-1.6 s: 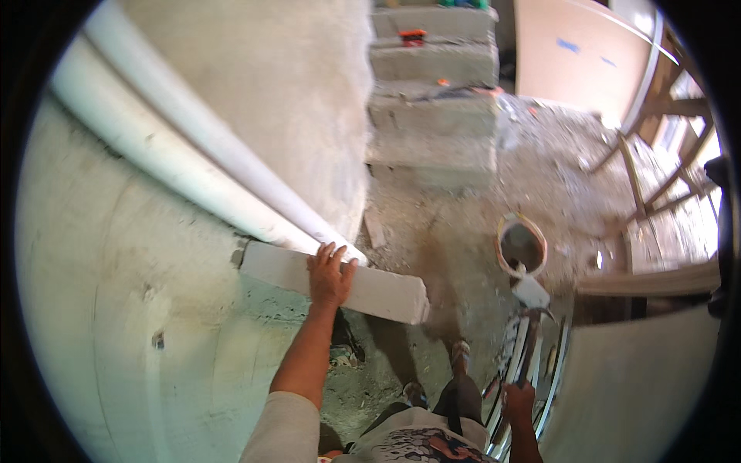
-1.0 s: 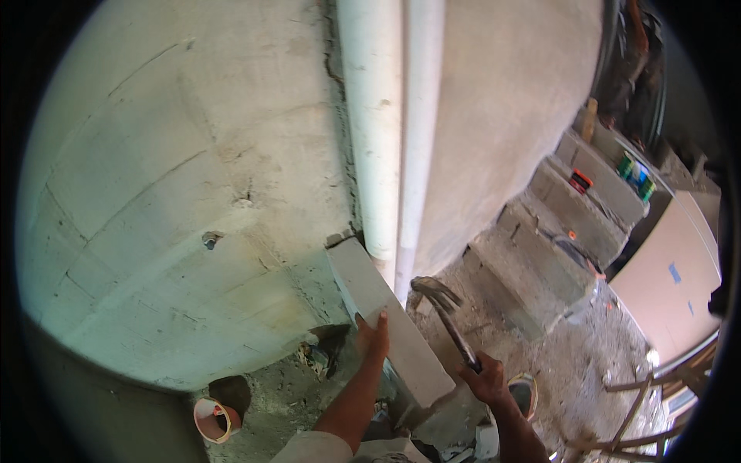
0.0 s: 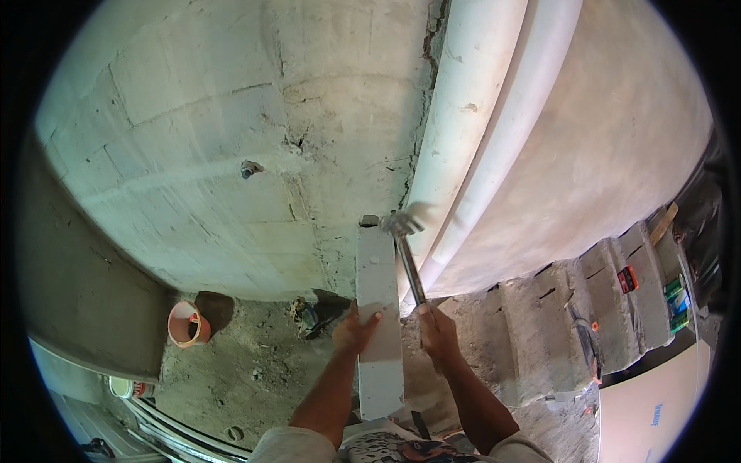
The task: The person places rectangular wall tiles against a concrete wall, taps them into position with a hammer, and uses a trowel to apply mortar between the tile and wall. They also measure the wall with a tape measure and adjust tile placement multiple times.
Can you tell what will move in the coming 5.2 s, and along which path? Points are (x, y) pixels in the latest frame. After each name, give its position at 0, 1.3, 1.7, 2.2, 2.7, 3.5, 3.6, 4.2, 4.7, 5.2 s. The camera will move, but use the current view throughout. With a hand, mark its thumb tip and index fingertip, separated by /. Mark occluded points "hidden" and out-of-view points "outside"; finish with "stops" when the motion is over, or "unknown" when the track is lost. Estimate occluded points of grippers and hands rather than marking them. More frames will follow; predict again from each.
claw hammer: (410, 264) (445, 407) (427, 426) (449, 407) (436, 418) (423, 344) (421, 344) (422, 334) (445, 252) (397, 270)
left hand: (380, 316)/(355, 300) (366, 313)/(348, 297) (366, 311)/(346, 295) (368, 322)/(344, 312) (366, 343)/(351, 337) (368, 351)/(354, 349) (368, 352)/(354, 349) (367, 347)/(350, 343) (370, 348)/(357, 341) unknown
right hand: (422, 310)/(421, 323) (457, 427)/(465, 423) (448, 448)/(455, 442) (437, 439)/(439, 439) (423, 453)/(427, 449) (414, 370)/(413, 377) (415, 370)/(413, 377) (416, 369)/(416, 375) (422, 326)/(431, 314) (405, 316)/(409, 321)

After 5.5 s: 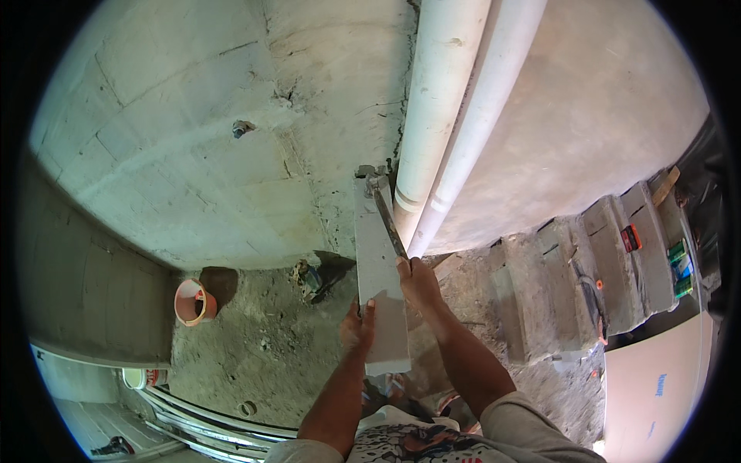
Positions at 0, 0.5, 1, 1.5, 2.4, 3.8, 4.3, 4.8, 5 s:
claw hammer: (387, 220) (419, 272) (409, 318) (444, 375) (446, 348) stops
left hand: (372, 301)/(359, 296) (374, 302)/(358, 302) (365, 299)/(357, 298) (362, 303)/(353, 301) (320, 449)/(317, 454) (345, 295)/(333, 280) (344, 271)/(334, 247) (375, 260)/(361, 234) (375, 265)/(362, 241)
right hand: (400, 262)/(410, 271) (430, 329)/(434, 333) (434, 355)/(437, 358) (455, 378)/(461, 375) (379, 408)/(384, 400) outside outside outside outside

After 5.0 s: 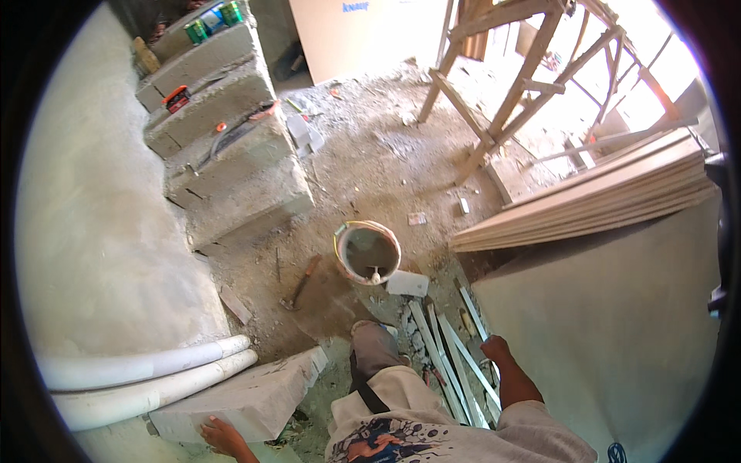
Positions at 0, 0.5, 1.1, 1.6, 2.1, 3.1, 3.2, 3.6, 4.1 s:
red and black tape measure with yellow blade: hidden hidden hidden hidden (298, 106) (326, 104) (329, 115) (239, 112) (197, 354)
left hand: (211, 417)/(201, 426) (219, 415)/(208, 423) (221, 421)/(214, 431) (182, 308)/(175, 322) (242, 195)/(241, 206) (289, 140)/(288, 155) (291, 135)/(291, 150) (244, 153)/(257, 149) (233, 359)/(241, 344)
right hand: (481, 346)/(488, 344) (435, 307)/(444, 301) (432, 293)/(437, 291) (359, 193)/(365, 191) (351, 153)/(357, 157) (334, 121)/(334, 131) (335, 136)/(340, 142) (264, 144)/(257, 140) (235, 343)/(238, 347)

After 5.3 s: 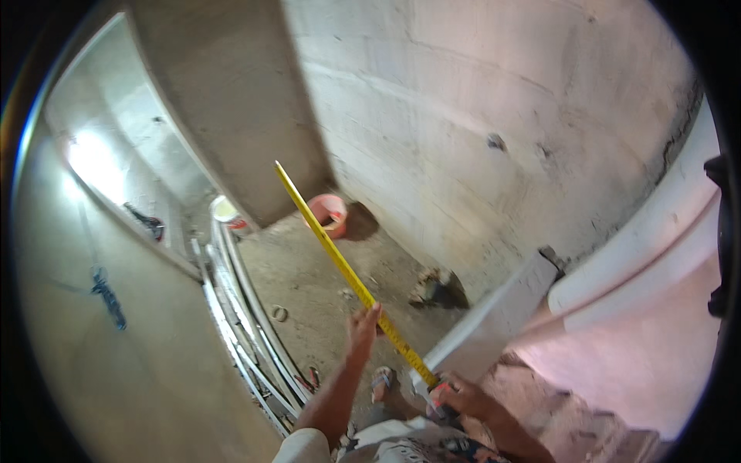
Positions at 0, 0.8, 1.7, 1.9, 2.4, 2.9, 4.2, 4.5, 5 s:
red and black tape measure with yellow blade: (441, 396) (396, 356) (441, 397) (448, 395) (429, 376) (482, 435) (495, 446) (491, 436) (488, 427)
left hand: (373, 303)/(378, 313) (364, 281)/(369, 295) (390, 304)/(394, 316) (392, 292)/(396, 304) (388, 288)/(393, 305) (295, 279)/(303, 285) (327, 271)/(334, 274) stops
right hand: (434, 395)/(435, 386) (389, 358)/(407, 341) (438, 393)/(446, 369) (447, 395)/(452, 374) (428, 375)/(431, 358) (479, 436)/(488, 420) (503, 448)/(499, 437) (494, 444)/(495, 430) (484, 441)/(486, 425)

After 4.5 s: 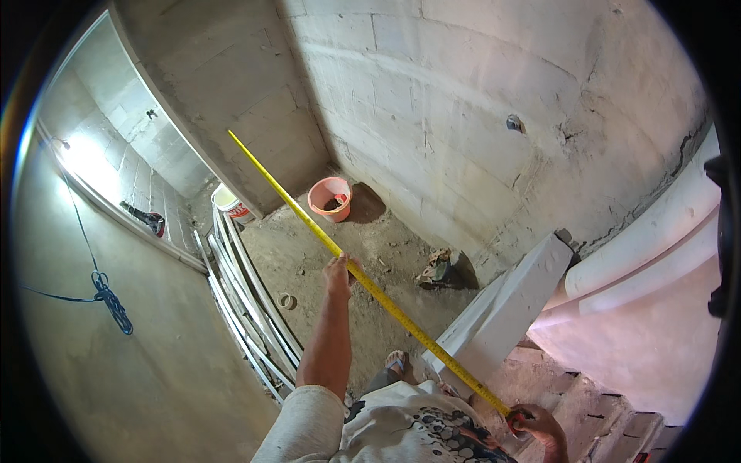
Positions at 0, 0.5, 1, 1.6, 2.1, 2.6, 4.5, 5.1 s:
red and black tape measure with yellow blade: (520, 421) (510, 417) (508, 421) (505, 421) (507, 417) (506, 418) (494, 420) (505, 415)
left hand: (341, 253)/(347, 255) (340, 258)/(345, 257) (344, 268)/(349, 266) (425, 353)/(431, 358) (430, 350)/(435, 354) (427, 351)/(432, 352) (418, 355)/(423, 361) (364, 275)/(372, 276)
right hand: (514, 427)/(514, 413) (504, 425)/(505, 409) (501, 427)/(505, 408) (498, 424)/(503, 409) (501, 422)/(507, 405) (503, 421)/(505, 404) (486, 422)/(488, 404) (498, 423)/(501, 405)

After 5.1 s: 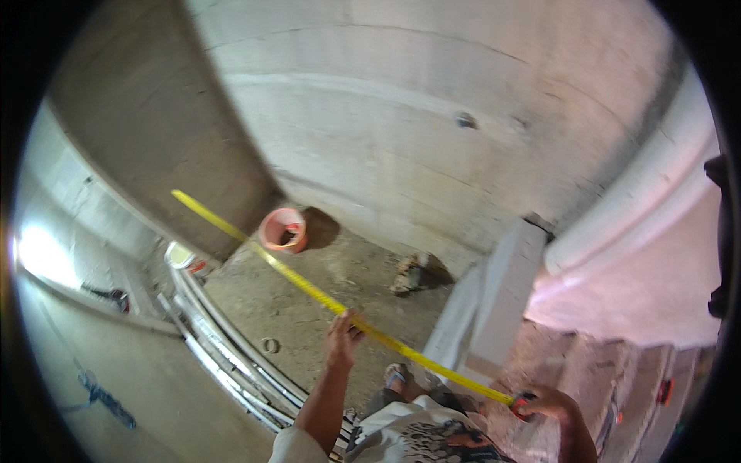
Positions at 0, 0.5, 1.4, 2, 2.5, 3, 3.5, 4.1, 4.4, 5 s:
red and black tape measure with yellow blade: (524, 405) (591, 410) (646, 403) (657, 383) (609, 363) (533, 315) (523, 279) (529, 260) (530, 257) (527, 270)
left hand: (343, 314)/(351, 312) (315, 308)/(328, 308) (351, 342)/(360, 343) (356, 338)/(358, 339) (335, 230)/(336, 233) (318, 173)/(319, 175) (308, 156)/(310, 158) (313, 148)/(317, 150) stops
right hand: (519, 412)/(516, 395) (585, 417)/(581, 407) (642, 406)/(638, 407) (655, 383)/(652, 381) (604, 363)/(606, 358) (534, 322)/(536, 320) (522, 263)/(532, 268) (529, 244)/(534, 251) (528, 241)/(533, 247) (527, 257)/(530, 262)

